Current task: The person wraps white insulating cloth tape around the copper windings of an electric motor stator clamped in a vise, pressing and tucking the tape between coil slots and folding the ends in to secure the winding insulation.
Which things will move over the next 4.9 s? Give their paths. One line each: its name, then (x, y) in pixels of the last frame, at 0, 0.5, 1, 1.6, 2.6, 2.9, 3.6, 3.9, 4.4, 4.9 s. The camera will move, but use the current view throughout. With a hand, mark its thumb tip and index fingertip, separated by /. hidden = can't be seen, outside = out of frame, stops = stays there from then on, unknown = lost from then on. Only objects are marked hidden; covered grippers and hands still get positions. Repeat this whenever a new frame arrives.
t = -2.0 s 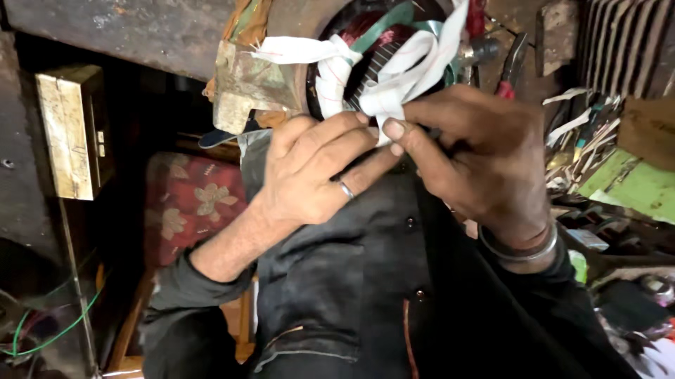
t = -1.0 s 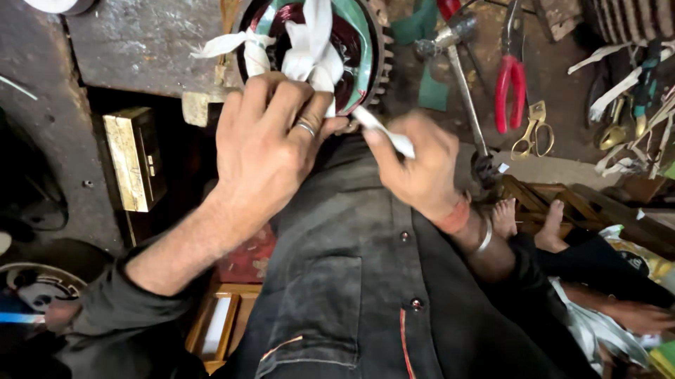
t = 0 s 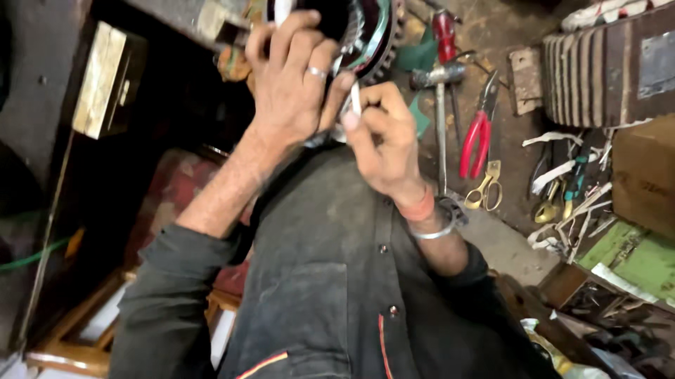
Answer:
white cloth tape strip: (354, 102) (405, 162) (378, 112) (381, 152) (363, 151) (335, 80) (316, 89) (308, 77) (302, 80) (300, 66)
steel-handled hammer: (440, 93) (440, 93) (440, 93) (440, 93) (440, 93) (432, 92) (483, 191) (424, 144) (386, 114) (503, 101)
electric motor stator: (327, 26) (330, 25) (333, 24) (346, 39) (317, 21) (317, 21) (315, 32) (308, 21) (308, 21) (304, 14)
left hand: (350, 71)/(338, 40) (361, 75)/(353, 45) (369, 69)/(352, 39) (385, 64)/(362, 46) (331, 132)/(347, 117) (287, 104)/(312, 96) (279, 114)/(306, 104) (277, 106)/(302, 97) (271, 108)/(298, 104) (275, 106)/(303, 99)
right hand: (370, 123)/(370, 140) (455, 157)/(506, 143) (387, 120)/(376, 144) (443, 163)/(420, 192) (400, 150)/(396, 160) (400, 44)/(414, 34) (302, 3)/(312, 38) (298, 14)/(294, 33) (297, 109)/(308, 89) (369, 55)/(346, 63)

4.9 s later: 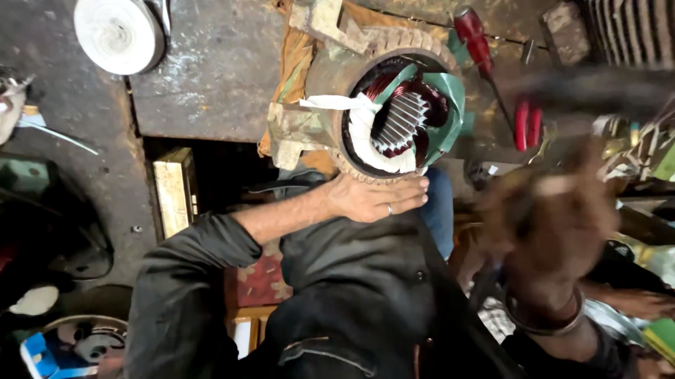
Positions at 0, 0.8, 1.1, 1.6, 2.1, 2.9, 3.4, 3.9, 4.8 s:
white cloth tape strip: (407, 162) (434, 186) (432, 171) (420, 195) (449, 188) (473, 184) (521, 220) (538, 209) (423, 215)
steel-handled hammer: (591, 100) (473, 84) (475, 92) stops
electric motor stator: (392, 114) (402, 110) (402, 110) (403, 102) (416, 103) (442, 124) hidden hidden (409, 117)
left hand: (397, 204)/(425, 194) (425, 237)/(453, 219) (430, 234)/(441, 214) (451, 164)/(430, 161) (489, 169)/(462, 154) (531, 157)/(505, 138) unknown
right hand: (521, 179)/(485, 176) (497, 124)/(510, 109) (436, 186)/(423, 189) (457, 154)/(447, 173) (468, 140)/(450, 166) (477, 170)/(464, 188) (558, 230)/(522, 225) (564, 228)/(540, 238) (466, 264)/(452, 267)

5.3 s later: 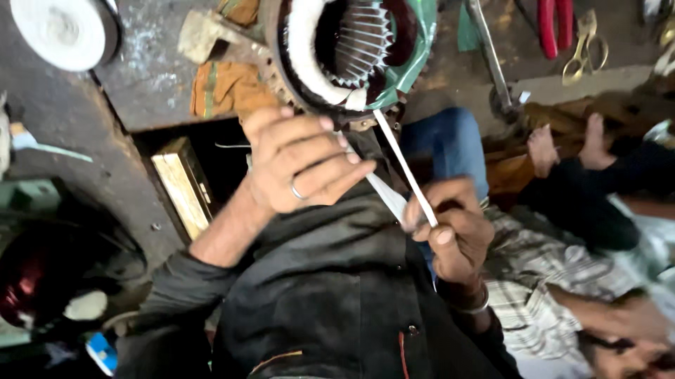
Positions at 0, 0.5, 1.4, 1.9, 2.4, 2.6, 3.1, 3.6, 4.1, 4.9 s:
white cloth tape strip: (406, 174) (406, 188) (382, 205) (369, 207) (369, 155) (376, 149) (395, 157) (386, 160) (389, 170) (544, 195)
left hand: (370, 163)/(356, 157) (367, 159)/(384, 151) (359, 199)/(381, 195) (366, 198)/(392, 196) (366, 209)/(390, 202) (368, 209)/(394, 200) (367, 173)/(393, 155) (355, 172)/(375, 152) (379, 173)/(403, 154) (387, 190)/(396, 181)
right hand: (432, 231)/(419, 230) (456, 234)/(450, 226) (409, 245)/(389, 227) (386, 225)/(373, 240) (382, 157)/(367, 164) (386, 155)/(376, 158) (409, 152)/(394, 147) (406, 161)/(412, 159) (357, 206)/(363, 177) outside

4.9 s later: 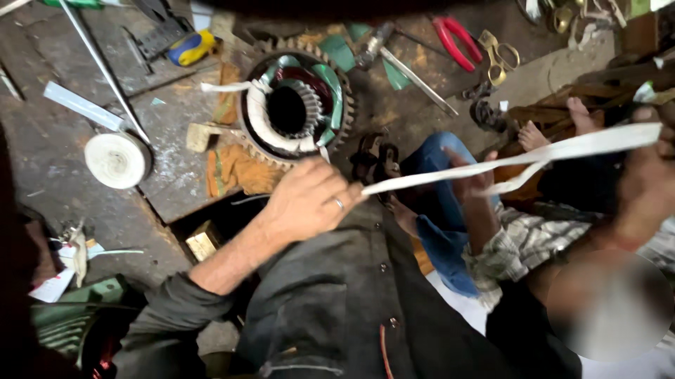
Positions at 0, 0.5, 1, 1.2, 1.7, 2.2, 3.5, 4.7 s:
white cloth tape strip: (496, 165) (485, 183) (418, 208) (452, 138) (379, 195) (342, 183) (419, 186) (408, 163)
left hand: (360, 196)/(361, 185) (346, 205)/(354, 183) (359, 214)/(359, 204) (356, 218)/(350, 215) (343, 233)/(342, 225) (363, 206)/(370, 204) (393, 203)/(384, 197) (381, 184)/(370, 189)
right hand: (636, 129)/(637, 123) (491, 169)/(491, 156) (449, 145)/(444, 132) (530, 116)/(537, 97) (412, 170)/(425, 171) (405, 244)/(381, 235) (487, 83)/(454, 56) (349, 85)/(344, 71)

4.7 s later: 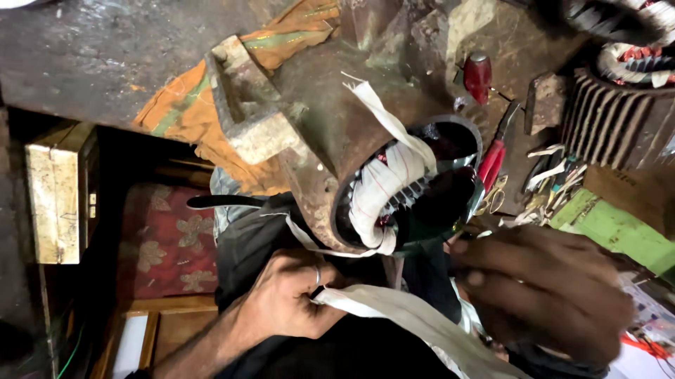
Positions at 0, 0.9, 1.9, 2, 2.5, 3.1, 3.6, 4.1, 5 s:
white cloth tape strip: (395, 307) (344, 249) (335, 265) (336, 274) (337, 286) (407, 368) (409, 343) (349, 249) (354, 235)
left hand: (351, 299)/(337, 295) (278, 265)/(293, 283) (275, 327)/(315, 322) (277, 331)/(321, 319) (283, 328)/(331, 303) outside/(416, 378) (385, 369)/(400, 348) (324, 325)/(341, 308) (347, 309)/(362, 276)
right hand: (456, 266)/(468, 253) (400, 230)/(384, 219) (420, 278)/(428, 284) (472, 293)/(466, 285) (443, 320)/(417, 296) (435, 216)/(443, 198) (410, 242)/(420, 217) (410, 233)/(419, 235) (407, 251)/(408, 245)

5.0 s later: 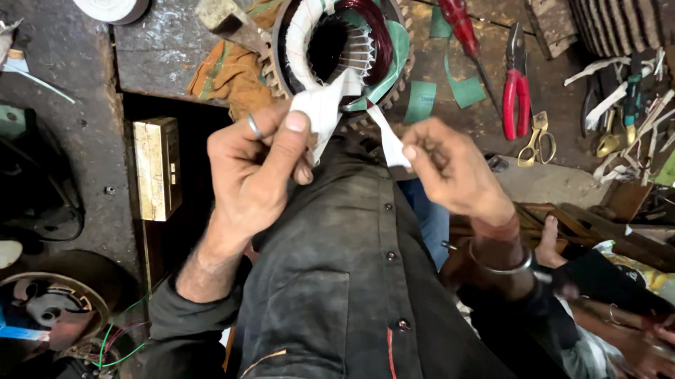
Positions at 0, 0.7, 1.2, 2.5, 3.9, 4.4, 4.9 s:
white cloth tape strip: (327, 107) (409, 128) (407, 127) (409, 51) (415, 94) (413, 92) (414, 81)
left hand: (295, 121)/(317, 110) (316, 123)/(336, 111) (323, 140)/(334, 90) (386, 83)/(398, 72) (348, 135)/(357, 122) (347, 131)/(352, 118) (359, 133)/(355, 124)
right hand: (410, 156)/(410, 151) (519, 178)/(503, 177) (509, 168)/(504, 169) (379, 132)/(386, 114) (374, 145)/(384, 148) (392, 151)/(402, 145) (395, 141)/(398, 126)

